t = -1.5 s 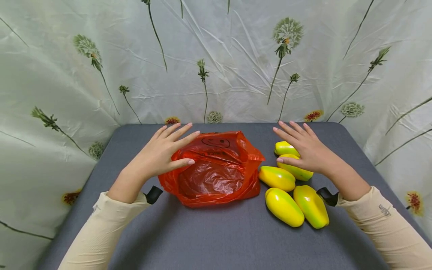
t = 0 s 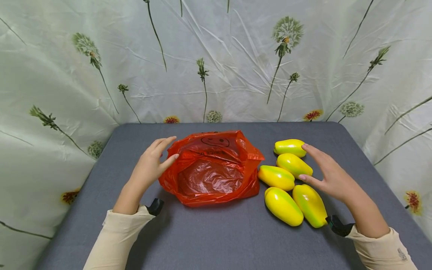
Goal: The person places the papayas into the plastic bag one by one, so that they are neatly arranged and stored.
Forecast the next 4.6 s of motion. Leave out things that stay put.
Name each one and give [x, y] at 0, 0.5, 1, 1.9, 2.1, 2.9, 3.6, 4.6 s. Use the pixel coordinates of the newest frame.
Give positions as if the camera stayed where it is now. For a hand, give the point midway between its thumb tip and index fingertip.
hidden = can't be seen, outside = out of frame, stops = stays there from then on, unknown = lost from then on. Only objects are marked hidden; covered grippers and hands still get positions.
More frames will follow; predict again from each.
yellow papaya: [310, 205] [310, 205] [310, 205] [312, 200] [312, 197] [304, 173] [273, 152] [214, 157]
left hand: [174, 148] [173, 153] [172, 154] [169, 154] stops
right hand: [300, 162] [309, 178] [309, 191] [313, 190] [313, 189] [307, 169] [274, 150] [211, 153]

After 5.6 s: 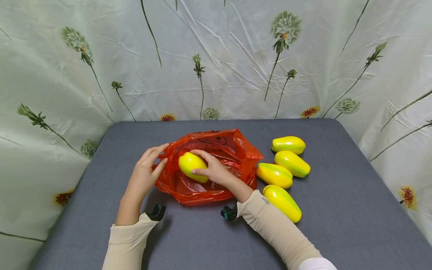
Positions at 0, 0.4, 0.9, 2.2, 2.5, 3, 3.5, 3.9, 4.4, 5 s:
right hand: [188, 161] [185, 165] [186, 161] [223, 163] [237, 167] [260, 176] [277, 184] [283, 191] [285, 197] [285, 203]

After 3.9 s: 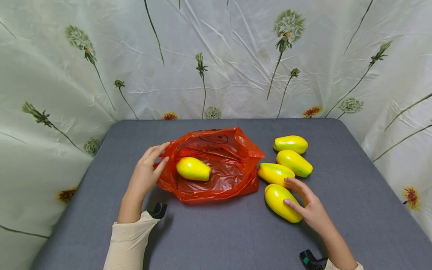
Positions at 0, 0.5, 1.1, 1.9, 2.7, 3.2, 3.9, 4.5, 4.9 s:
yellow papaya: [282, 203] [282, 203] [283, 202] [283, 198] [281, 195] [275, 180] [252, 162] [223, 156] [212, 154]
right hand: [285, 191] [287, 196] [286, 202] [289, 201] [288, 199] [282, 185] [258, 167] [226, 159] [213, 156]

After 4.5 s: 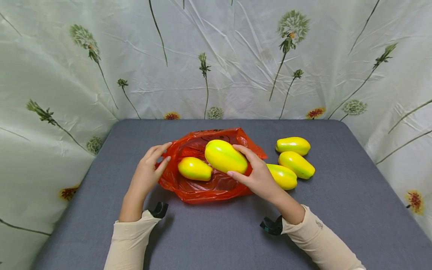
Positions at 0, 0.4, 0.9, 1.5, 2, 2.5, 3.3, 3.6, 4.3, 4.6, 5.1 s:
yellow papaya: [226, 157] [215, 155] [210, 156] [207, 158] [206, 161] [205, 161] [209, 161] stops
right hand: [228, 159] [215, 156] [209, 156] [206, 157] [207, 160] [208, 161] [205, 158] [209, 158] [232, 156] [249, 155] [273, 159]

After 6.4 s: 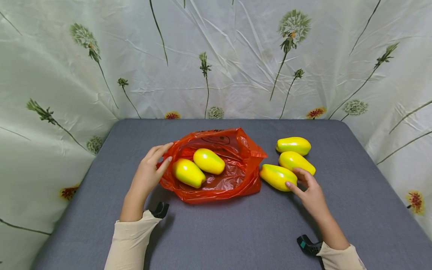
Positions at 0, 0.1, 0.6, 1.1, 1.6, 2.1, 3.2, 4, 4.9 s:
yellow papaya: [278, 178] [278, 178] [280, 176] [284, 173] [287, 167] [284, 153] [221, 158] [219, 169] [211, 160]
right hand: [289, 177] [289, 178] [290, 179] [295, 177] [299, 173] [294, 161] [231, 161] [222, 169] [215, 159]

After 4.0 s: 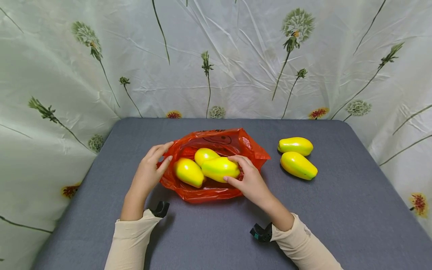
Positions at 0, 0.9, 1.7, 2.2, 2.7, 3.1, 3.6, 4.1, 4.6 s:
yellow papaya: [221, 170] [213, 160] [208, 161] [209, 166] stops
right hand: [223, 169] [217, 159] [214, 158] [214, 156] [216, 154] [223, 152] [245, 148] [270, 146] [288, 147]

